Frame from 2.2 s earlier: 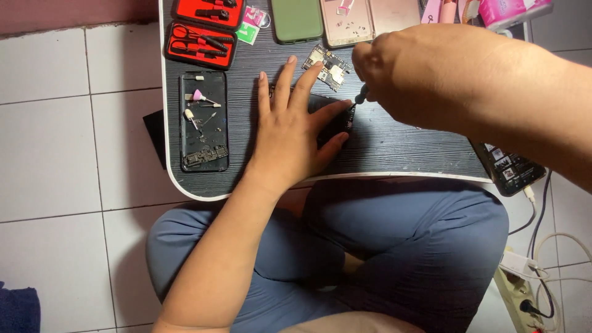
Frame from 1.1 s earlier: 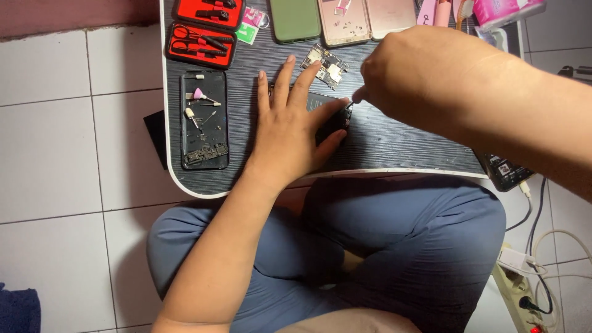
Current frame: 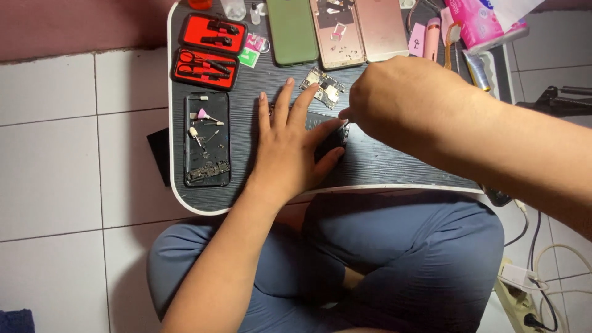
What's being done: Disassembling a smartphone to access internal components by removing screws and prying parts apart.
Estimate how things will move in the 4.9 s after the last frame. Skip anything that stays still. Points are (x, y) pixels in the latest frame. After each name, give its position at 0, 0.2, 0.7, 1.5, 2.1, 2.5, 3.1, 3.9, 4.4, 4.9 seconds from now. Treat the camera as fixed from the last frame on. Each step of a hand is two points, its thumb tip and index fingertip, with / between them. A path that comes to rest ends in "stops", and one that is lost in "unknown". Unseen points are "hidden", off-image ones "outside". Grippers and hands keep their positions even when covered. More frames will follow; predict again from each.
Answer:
blue precision screwdriver: (350, 119) (348, 122) (362, 113) (510, 234) (413, 165) (421, 58) (408, 89) (419, 86) (407, 97) (400, 101)
left hand: (340, 150)/(337, 119) (339, 150)/(336, 120) (340, 148)/(340, 119) (337, 150)/(339, 124) (331, 150)/(333, 126) (332, 141)/(320, 109) (321, 66)/(336, 42) (340, 46)/(339, 45) (338, 109)/(333, 104) (332, 112)/(330, 110)
right hand: (353, 116)/(376, 105) (354, 121)/(382, 111) (375, 105)/(387, 103) (521, 229)/(495, 211) (403, 170)/(393, 157) (407, 56)/(434, 28) (392, 92)/(456, 61) (395, 92)/(474, 60) (381, 103)/(463, 76) (370, 108)/(455, 79)

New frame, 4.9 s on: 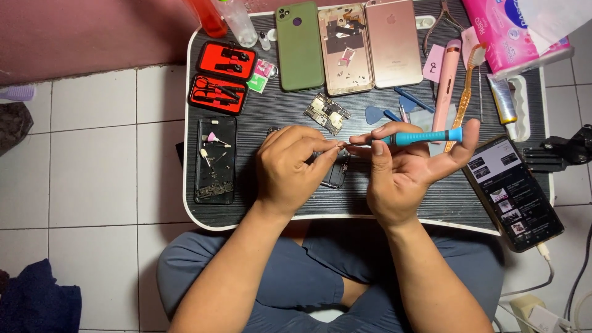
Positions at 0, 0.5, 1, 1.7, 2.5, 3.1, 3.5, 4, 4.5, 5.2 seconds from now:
blue precision screwdriver: (407, 139) (407, 140) (405, 139) (412, 133) (395, 132) (397, 130) (415, 152) (386, 150) (377, 149) (372, 156)
opened smartphone with exposed battery: (313, 162) (313, 162) (313, 162) (301, 163) (298, 149) (304, 144) (295, 137) (287, 132) stops
left hand: (335, 148)/(330, 147) (335, 150)/(331, 148) (335, 151)/(334, 149) (297, 189)/(310, 136) (304, 180)/(276, 98) (320, 160)/(317, 129) (288, 140)/(292, 119) (252, 138)/(301, 115) stops
right hand: (378, 142)/(465, 122) (377, 143)/(462, 123) (375, 143)/(458, 122) (390, 134)/(476, 116) (379, 137)/(439, 109) (385, 136)/(440, 108) (391, 148)/(488, 139) (356, 154)/(433, 134) (352, 154)/(418, 133) (366, 159)/(406, 143)

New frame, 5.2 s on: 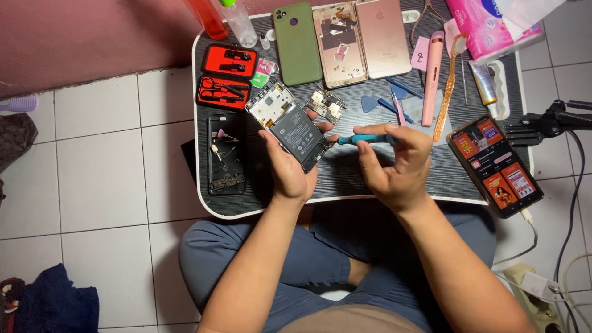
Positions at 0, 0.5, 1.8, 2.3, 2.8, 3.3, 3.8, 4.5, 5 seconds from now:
blue precision screwdriver: (364, 140) (351, 148) (348, 149) (354, 150) (346, 149) (353, 150) (344, 148) (351, 148) (338, 147)
right hand: (360, 143)/(392, 125) (366, 151)/(383, 152) (354, 152)/(378, 155) (356, 160)/(373, 148) (351, 152)/(372, 148) (355, 162)/(368, 146) (353, 155)/(363, 145) (347, 157)/(377, 146) (340, 154)/(356, 141)

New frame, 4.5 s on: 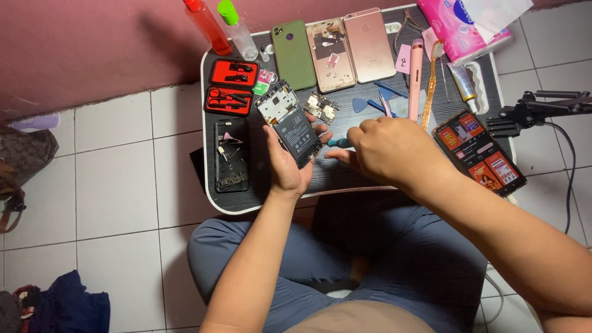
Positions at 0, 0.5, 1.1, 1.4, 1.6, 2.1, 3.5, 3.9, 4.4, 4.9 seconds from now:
blue precision screwdriver: (343, 143) (331, 143) (338, 141) (332, 145) (329, 150) (349, 144) (466, 81) (399, 49) (391, 33) (367, 73)
left hand: (261, 126)/(301, 113) (263, 127)/(301, 115) (263, 126)/(302, 113) (264, 126)/(302, 113) (262, 126)/(302, 114) (261, 127)/(299, 113) (266, 129)/(304, 112) (259, 129)/(302, 107) (295, 126)/(310, 110) (288, 123)/(302, 110)
right hand: (340, 151)/(367, 142) (333, 149)/(348, 137) (345, 145)/(357, 132) (338, 144)/(355, 139) (336, 153)/(346, 155) (347, 145)/(348, 134) (455, 75)/(442, 80) (388, 58)/(407, 24) (380, 46)/(413, 9) (374, 83)/(364, 71)

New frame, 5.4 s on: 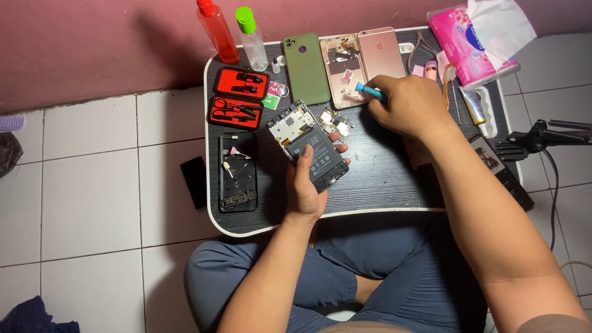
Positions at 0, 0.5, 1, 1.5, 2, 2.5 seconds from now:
blue precision screwdriver: (373, 93) (374, 80) (377, 78) (389, 75) (400, 149) (374, 172)
left hand: (305, 145)/(320, 132) (303, 145)/(319, 132) (304, 150)/(320, 126) (300, 150)/(322, 129) (274, 149)/(312, 131) (271, 152)/(307, 131)
right hand: (377, 102)/(372, 90) (371, 94)/(370, 85) (370, 88)/(374, 87) (375, 87)/(372, 81) (374, 153)/(371, 149) (345, 174)/(343, 168)

